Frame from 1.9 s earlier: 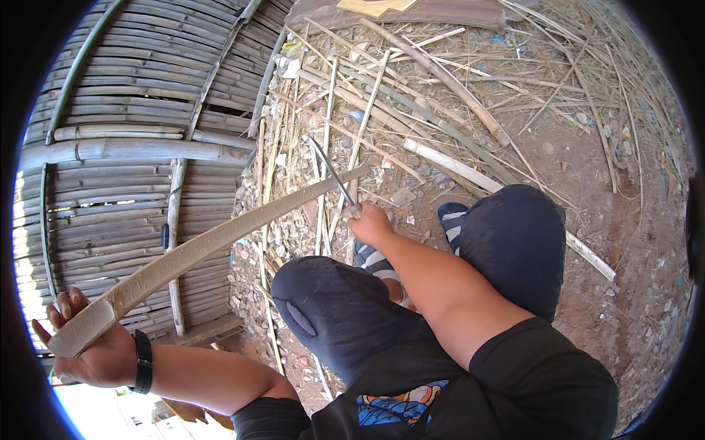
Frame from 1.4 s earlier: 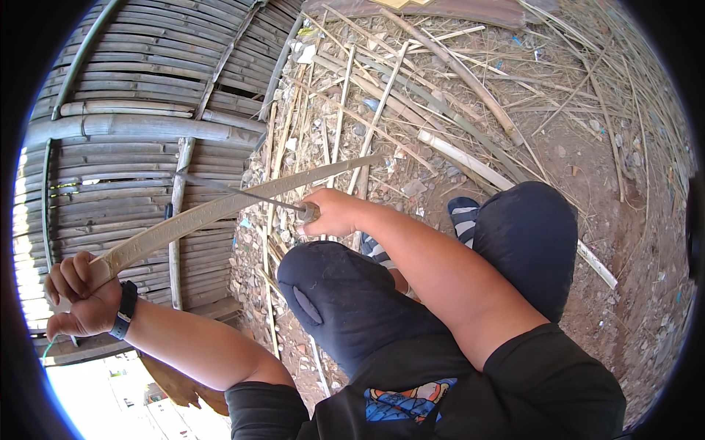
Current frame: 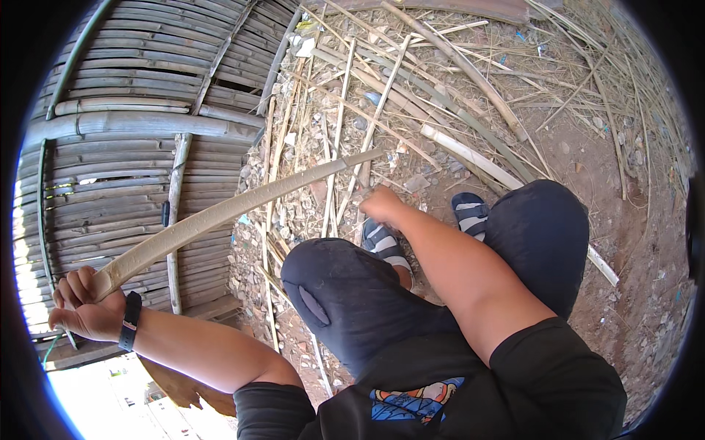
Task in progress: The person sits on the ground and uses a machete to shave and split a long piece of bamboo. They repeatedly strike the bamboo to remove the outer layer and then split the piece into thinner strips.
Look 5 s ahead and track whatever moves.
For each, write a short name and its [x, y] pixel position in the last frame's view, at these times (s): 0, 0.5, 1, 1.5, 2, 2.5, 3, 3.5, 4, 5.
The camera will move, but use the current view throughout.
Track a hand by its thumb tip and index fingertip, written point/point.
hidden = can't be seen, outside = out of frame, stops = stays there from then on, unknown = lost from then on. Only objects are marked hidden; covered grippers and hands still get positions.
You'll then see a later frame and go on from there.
machete with wooden handle: [350, 168] [304, 158] [289, 174] [293, 161] [307, 171] [312, 185] [262, 201] [247, 200] [275, 179] [352, 173]
left hand: [50, 324]/[65, 304] [46, 314]/[62, 295] [44, 314]/[59, 292] [72, 358]/[73, 326] [77, 367]/[76, 333] [76, 364]/[76, 335] [81, 370]/[81, 341] [76, 360]/[79, 333] [73, 348]/[80, 328] [72, 325]/[84, 316]
right hand: [363, 212]/[368, 212] [330, 195]/[342, 182] [326, 214]/[327, 200] [338, 205]/[337, 191] [334, 212]/[335, 201] [330, 214]/[329, 200] [327, 218]/[325, 201] [311, 219]/[311, 203] [326, 217]/[325, 202] [371, 209]/[375, 199]

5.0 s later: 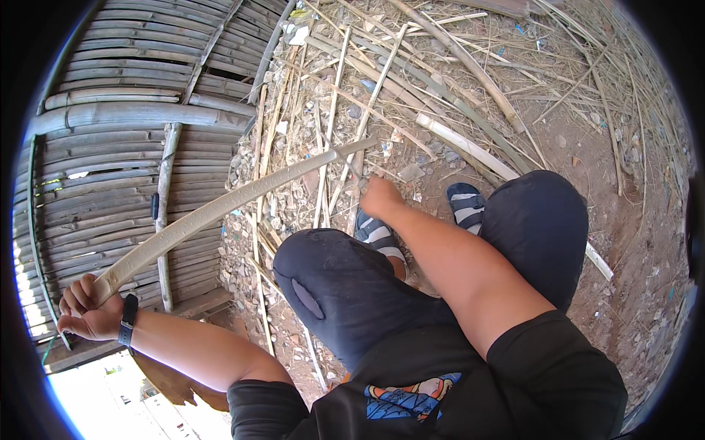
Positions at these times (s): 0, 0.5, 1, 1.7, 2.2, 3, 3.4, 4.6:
machete with wooden handle: [346, 162] [361, 158] [377, 172] [318, 175] [378, 167] [219, 240] [421, 16] [335, 79]
long wide bamboo slat: [231, 200] [235, 201] [233, 209] [237, 210] [241, 212] [189, 220] [204, 238] [239, 213]
left hand: [61, 328]/[73, 316] [61, 323]/[78, 318] [54, 324]/[74, 323] [68, 319]/[86, 318] [70, 323]/[90, 325] outside outside outside
right hand: [365, 198]/[369, 188] [380, 196]/[382, 187] [380, 205]/[383, 193] [356, 206]/[358, 196] [383, 205]/[390, 193] [285, 201]/[270, 188] [455, 73]/[462, 60] [418, 93]/[417, 74]

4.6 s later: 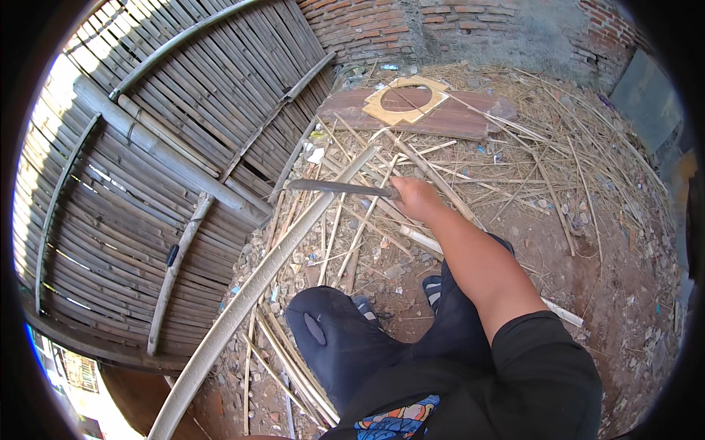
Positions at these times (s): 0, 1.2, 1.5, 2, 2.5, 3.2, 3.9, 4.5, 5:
machete with wooden handle: [352, 189] [316, 237] [320, 242] [349, 238] [357, 249] [335, 236] [278, 260] [295, 265] [287, 276]
long wide bamboo slat: [270, 267] [280, 273] [292, 260] [281, 255] [272, 255] [274, 258] [276, 262] [279, 267] [275, 271]
right hand: [402, 202]/[402, 190] [373, 256]/[366, 241] [364, 267]/[360, 254] [362, 269]/[366, 260] [362, 280]/[366, 271] [349, 270]/[352, 264] [323, 281]/[324, 272] [338, 283]/[339, 274] [335, 284]/[335, 274]

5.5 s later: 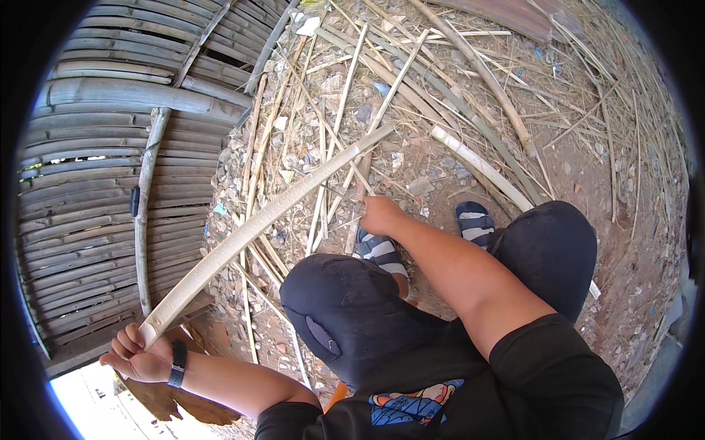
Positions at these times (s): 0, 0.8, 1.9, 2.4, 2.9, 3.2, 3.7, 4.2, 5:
machete with wooden handle: [355, 170] [418, 66] hidden hidden hidden hidden hidden hidden hidden
long wide bamboo slat: [262, 219] [231, 237] [512, 13] hidden [609, 33] [617, 34] hidden hidden hidden
left hand: [100, 359]/[128, 363] outside [212, 138]/[208, 111] unknown
right hand: [369, 218]/[372, 210] [389, 60]/[384, 78] outside/[575, 0] outside outside outside unknown

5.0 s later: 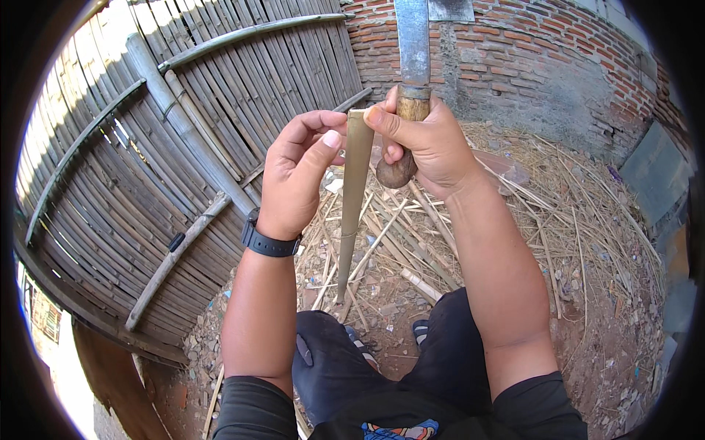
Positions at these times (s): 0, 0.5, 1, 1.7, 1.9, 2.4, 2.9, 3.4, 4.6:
machete with wooden handle: [413, 68] [421, 72] [408, 118] [388, 138] [386, 135] [404, 115] [396, 118] [369, 139] [380, 161]
long wide bamboo slat: [354, 192] [343, 211] [331, 207] [330, 214] [329, 216] [336, 203] [340, 203] [330, 208] [343, 204]
left hand: [356, 138]/[346, 116] [360, 135]/[349, 124] [338, 121]/[322, 114] [339, 121]/[323, 114] [339, 119]/[322, 112] [276, 104]/[260, 96] [338, 178]/[308, 165] [314, 228]/[308, 221] [285, 212]/[272, 197]
right hand: [371, 110]/[384, 112] [368, 114]/[379, 122] [409, 177]/[415, 180] [387, 194]/[404, 203] [384, 193]/[401, 200] [404, 163]/[441, 176] [408, 169]/[435, 170] [383, 192]/[401, 191] [403, 210]/[411, 204]

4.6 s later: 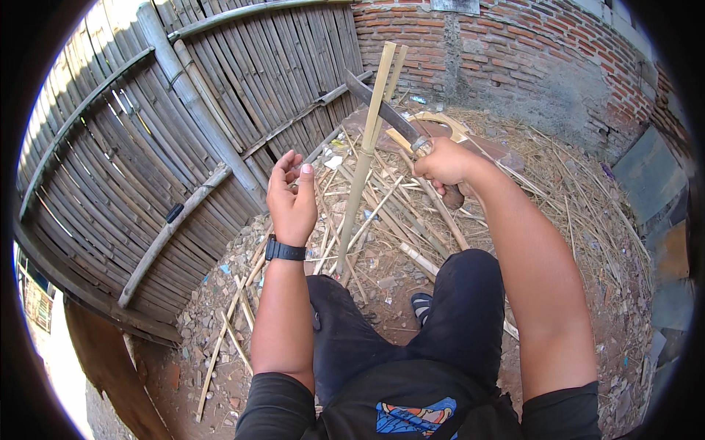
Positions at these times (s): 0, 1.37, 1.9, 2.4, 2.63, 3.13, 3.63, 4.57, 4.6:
machete with wooden handle: [401, 125] [382, 139] [344, 175] [324, 177] [319, 196] [320, 212] [315, 220] [317, 258] [317, 258]
long wide bamboo slat: [363, 163] [345, 162] [323, 168] [306, 169] [302, 171] [294, 173] [279, 176] [222, 235] [220, 236]
left hand: [309, 166]/[294, 152] [360, 49]/[347, 52] [317, 56]/[294, 52] [280, 56]/[264, 53] [276, 57]/[258, 54] [252, 63]/[235, 57] [220, 71]/[211, 69] [108, 138]/[109, 133] [104, 142]/[106, 137]
right hand: [420, 171]/[427, 167] [412, 179]/[410, 164] [388, 199]/[383, 186] [367, 205]/[363, 194] [362, 218]/[359, 209] [356, 228]/[352, 219] [346, 244]/[345, 231] [339, 274]/[336, 269] [338, 274]/[335, 269]

